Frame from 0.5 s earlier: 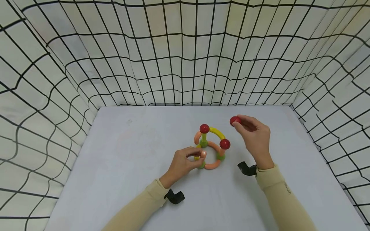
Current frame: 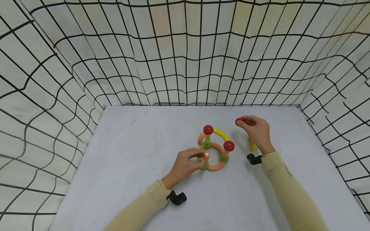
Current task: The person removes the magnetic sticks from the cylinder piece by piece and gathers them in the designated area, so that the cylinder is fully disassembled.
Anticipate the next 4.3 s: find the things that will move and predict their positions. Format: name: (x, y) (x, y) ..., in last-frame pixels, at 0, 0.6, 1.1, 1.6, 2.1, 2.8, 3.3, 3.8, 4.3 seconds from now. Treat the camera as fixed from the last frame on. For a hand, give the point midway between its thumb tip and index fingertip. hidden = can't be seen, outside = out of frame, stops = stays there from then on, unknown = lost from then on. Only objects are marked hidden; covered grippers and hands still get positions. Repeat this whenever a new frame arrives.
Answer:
right hand: (232, 120) (227, 126) (230, 123) (234, 119) (236, 120) (206, 153) (201, 157) stops

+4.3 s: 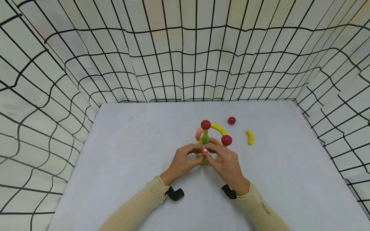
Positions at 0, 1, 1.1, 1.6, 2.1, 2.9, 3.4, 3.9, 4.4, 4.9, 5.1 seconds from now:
straight orange magnetic stick: (205, 153) (206, 152) (206, 152) (207, 153) (207, 155) (228, 147) (252, 135) (260, 129) (267, 132) (269, 138) (269, 139)
left hand: (198, 154) (197, 157) (197, 158) (198, 158) (197, 159) (197, 158) (197, 160) (199, 161) stops
right hand: (197, 151) (197, 152) (197, 152) (199, 152) (200, 155) (223, 143) (248, 128) (257, 121) (261, 124) (261, 129) (260, 129)

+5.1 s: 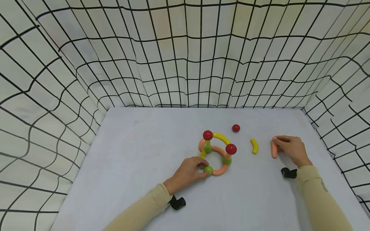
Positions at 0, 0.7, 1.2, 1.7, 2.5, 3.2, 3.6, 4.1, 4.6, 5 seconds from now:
curved orange magnetic stick: (201, 144) (201, 144) (201, 144) (201, 144) (202, 144) (202, 148) (202, 151) (204, 155) stops
red magnetic ball: (208, 135) (208, 135) (208, 135) (208, 135) (209, 135) (207, 137) (205, 140) (205, 144) stops
left hand: (202, 169) (202, 169) (201, 169) (192, 160) (197, 151) (199, 156) (199, 158) (199, 158) (200, 157) (202, 156)
right hand: (266, 137) (267, 138) (264, 142) (241, 153) (222, 163) (220, 162) (221, 158) (220, 154) (220, 155) (217, 163)

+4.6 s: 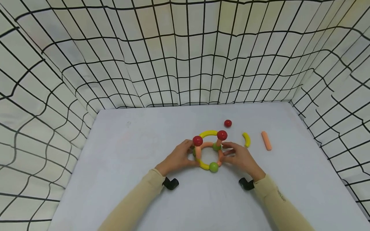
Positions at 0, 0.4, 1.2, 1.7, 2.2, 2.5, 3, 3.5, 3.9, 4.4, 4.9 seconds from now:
curved orange magnetic stick: (198, 153) (198, 153) (200, 155) (204, 157) (208, 157) (208, 157) (208, 157) (209, 156) (209, 156) (211, 153) (219, 148)
red magnetic ball: (198, 141) (198, 141) (197, 144) (199, 147) stops
right hand: (213, 151) (210, 159) (210, 158) (210, 155) (211, 152) (213, 151) (208, 152) (200, 158) (200, 159) (202, 153) (212, 148)

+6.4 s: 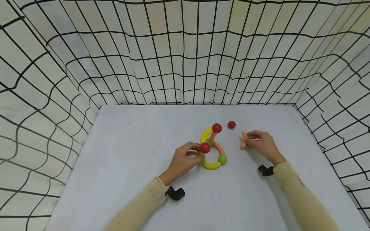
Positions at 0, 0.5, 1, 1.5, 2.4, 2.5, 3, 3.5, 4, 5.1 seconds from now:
left hand: (196, 153) (197, 152) (197, 153) (197, 153) (197, 152) (197, 152) (197, 152) (196, 151) (192, 137) (197, 137)
right hand: (237, 137) (235, 137) (234, 139) (236, 139) (214, 146) (210, 147) (200, 150) stops

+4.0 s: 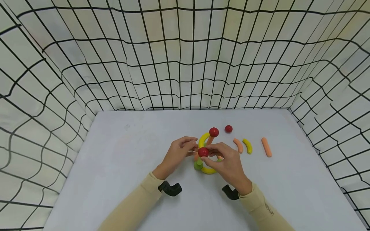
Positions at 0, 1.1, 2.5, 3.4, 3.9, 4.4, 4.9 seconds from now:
left hand: (190, 141) (195, 142) (189, 148) (195, 156) stops

